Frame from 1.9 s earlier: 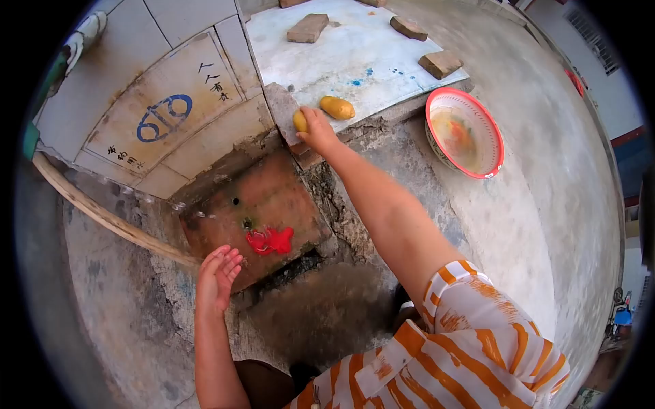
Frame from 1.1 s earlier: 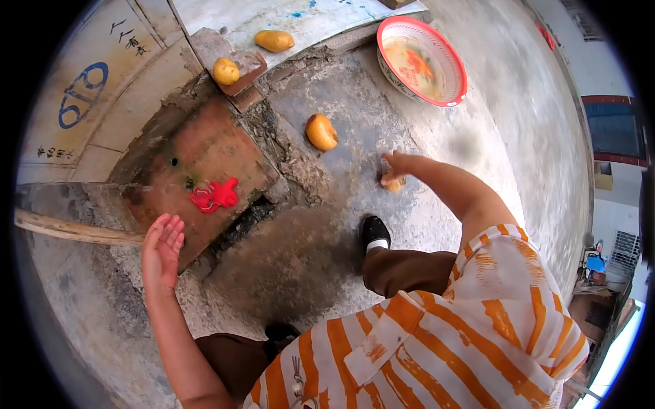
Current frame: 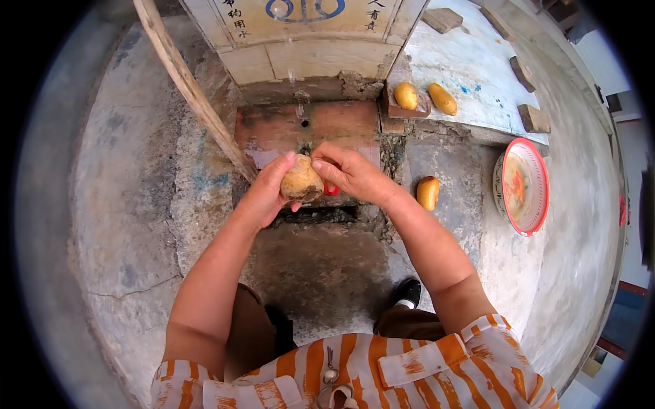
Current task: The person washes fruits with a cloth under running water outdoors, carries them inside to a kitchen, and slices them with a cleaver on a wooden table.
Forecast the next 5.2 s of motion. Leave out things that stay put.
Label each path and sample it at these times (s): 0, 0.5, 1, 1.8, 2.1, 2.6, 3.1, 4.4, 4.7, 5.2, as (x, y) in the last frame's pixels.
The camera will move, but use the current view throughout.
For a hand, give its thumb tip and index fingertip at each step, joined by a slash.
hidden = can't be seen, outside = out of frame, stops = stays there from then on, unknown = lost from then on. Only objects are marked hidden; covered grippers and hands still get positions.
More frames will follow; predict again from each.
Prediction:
yellow potato with dark brown cut end: (301, 179) (285, 192) (285, 188) (273, 158) (282, 153) (293, 148) (307, 146) (296, 120) (306, 115) (323, 133)
small red cloth: (332, 189) hidden hidden (311, 175) (326, 147) (292, 138) (320, 142) (308, 86) (320, 118) (323, 100)
left hand: (292, 152)/(315, 165) (276, 153)/(307, 179) (278, 158)/(285, 171) (252, 135)/(277, 137) (262, 130)/(286, 134) (278, 120)/(294, 123) (292, 119)/(309, 121) (284, 102)/(304, 104) (284, 103)/(307, 96) (332, 107)/(330, 113)
right hand: (316, 163)/(317, 166) (308, 166)/(308, 177) (285, 177)/(292, 184) (328, 193)/(321, 181) (320, 146)/(318, 136) (283, 125)/(285, 119) (290, 117)/(288, 118) (310, 106)/(311, 99) (342, 86)/(320, 87) (340, 75)/(331, 84)

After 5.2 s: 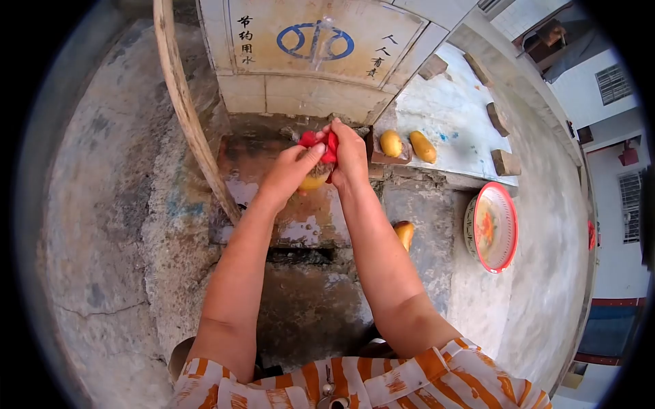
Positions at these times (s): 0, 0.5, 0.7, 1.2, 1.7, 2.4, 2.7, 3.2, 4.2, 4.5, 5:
yellow potato with dark brown cut end: (314, 177) (308, 163) (292, 150) (292, 167) (289, 177) (290, 176) (307, 174) (275, 164) (288, 174) stops
small red cloth: (321, 144) (312, 141) hidden hidden hidden hidden hidden (306, 162) (309, 180) stops
left hand: (328, 152)/(323, 157) (295, 142)/(306, 140) (281, 138)/(295, 139) (276, 157)/(293, 154) (272, 157)/(288, 154) (273, 157)/(291, 154) (297, 151)/(310, 146) (269, 148)/(290, 151) (273, 152)/(301, 156) stops
right hand: (338, 119)/(328, 127) (316, 124)/(300, 137) (294, 161)/(307, 135) (294, 175)/(303, 155) (289, 157)/(289, 146) (309, 165)/(305, 155) (316, 132)/(309, 138) (284, 189)/(277, 171) (295, 175)/(297, 157) (300, 183)/(296, 153) (299, 180)/(293, 156)

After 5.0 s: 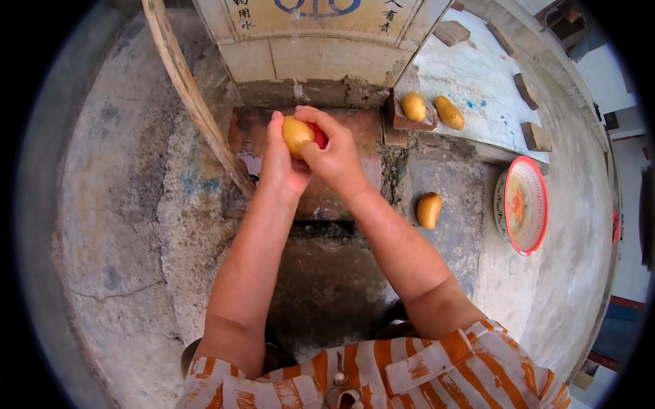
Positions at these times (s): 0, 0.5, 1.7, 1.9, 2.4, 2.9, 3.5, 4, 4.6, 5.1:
yellow potato with dark brown cut end: (297, 136) (297, 137) (300, 137) (298, 135) (296, 135) (286, 130) (284, 131) (289, 129) (288, 133) (306, 141)
small red cloth: (318, 135) (313, 139) (324, 132) (327, 140) (321, 136) (326, 135) (326, 134) (330, 124) (313, 153) (301, 175)
right hand: (306, 140)/(299, 115) (309, 142)/(300, 118) (323, 139)/(307, 123) (319, 136)/(311, 120) (309, 145)/(306, 125) (325, 128)/(319, 115) (305, 143)/(313, 128) (320, 114)/(319, 109) (291, 141)/(299, 119) (324, 115)/(313, 123)

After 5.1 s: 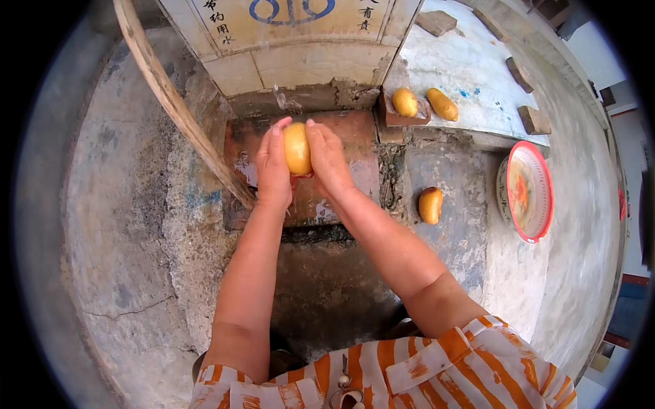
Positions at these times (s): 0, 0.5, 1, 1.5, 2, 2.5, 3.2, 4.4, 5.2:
yellow potato with dark brown cut end: (297, 148) (281, 157) (280, 143) (285, 157) (290, 163) (276, 163) (287, 167) (286, 156) (274, 167)
small red cloth: (295, 182) (277, 130) (295, 149) (313, 167) (289, 132) (292, 132) (291, 130) (292, 124) (333, 128)
left hand: (275, 125)/(288, 119) (261, 126)/(284, 125) (252, 124)/(282, 117) (264, 132)/(291, 134) (265, 124)/(294, 126) (249, 130)/(281, 127) (273, 143)/(292, 136) (254, 129)/(275, 129) (258, 136)/(285, 138)
right hand: (312, 121)/(302, 129) (292, 120)/(283, 116) (294, 124)/(292, 111) (301, 121)/(285, 126) (294, 118)/(282, 126) (272, 136)/(263, 123) (293, 99)/(282, 102) (280, 122)/(283, 118) (292, 129)/(287, 140)

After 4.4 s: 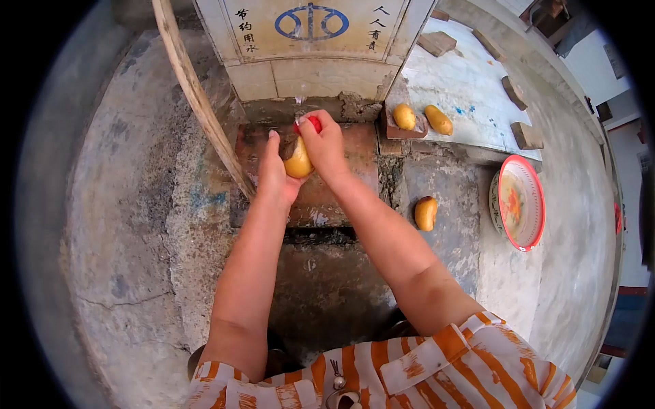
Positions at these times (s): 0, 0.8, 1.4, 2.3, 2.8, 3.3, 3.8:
large oblong yellow potato: (425, 214) (425, 214) (425, 214) (425, 215) (405, 184) (348, 154) (331, 141)
yellow potato with dark brown cut end: (297, 157) (286, 166) (288, 173) (293, 178) (335, 201) (322, 196) (314, 187)
small red cloth: (310, 125) (340, 132) (356, 137) (361, 128) stops
left hand: (271, 130)/(288, 133) (274, 137)/(297, 141) (280, 150)/(300, 153) (288, 161)/(302, 161) (346, 171)/(358, 180) (334, 162)/(340, 147) (324, 154)/(317, 128)
right hand: (296, 125)/(298, 123) (304, 134)/(298, 144) (356, 98)/(352, 111) (421, 214)/(424, 190) (399, 191)/(403, 162) (361, 139)/(341, 127) (340, 144)/(322, 111)

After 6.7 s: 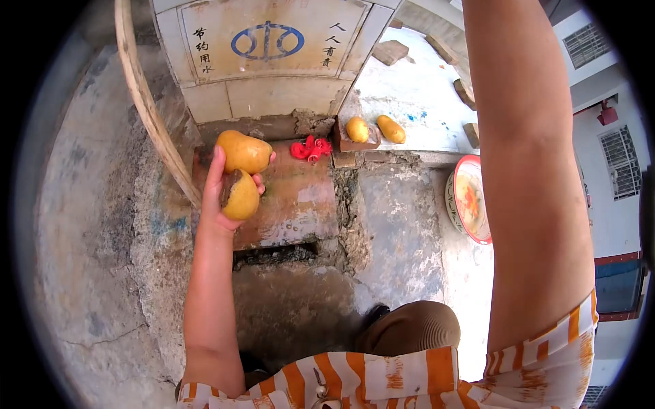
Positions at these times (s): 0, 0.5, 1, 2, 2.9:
elongated yellow potato: (390, 129) (390, 129) (390, 129) (407, 124) (384, 105)
large oblong yellow potato: hidden hidden (250, 156) (275, 172) (278, 171)
yellow potato with dark brown cut end: hidden hidden (245, 196) (267, 209) (270, 208)

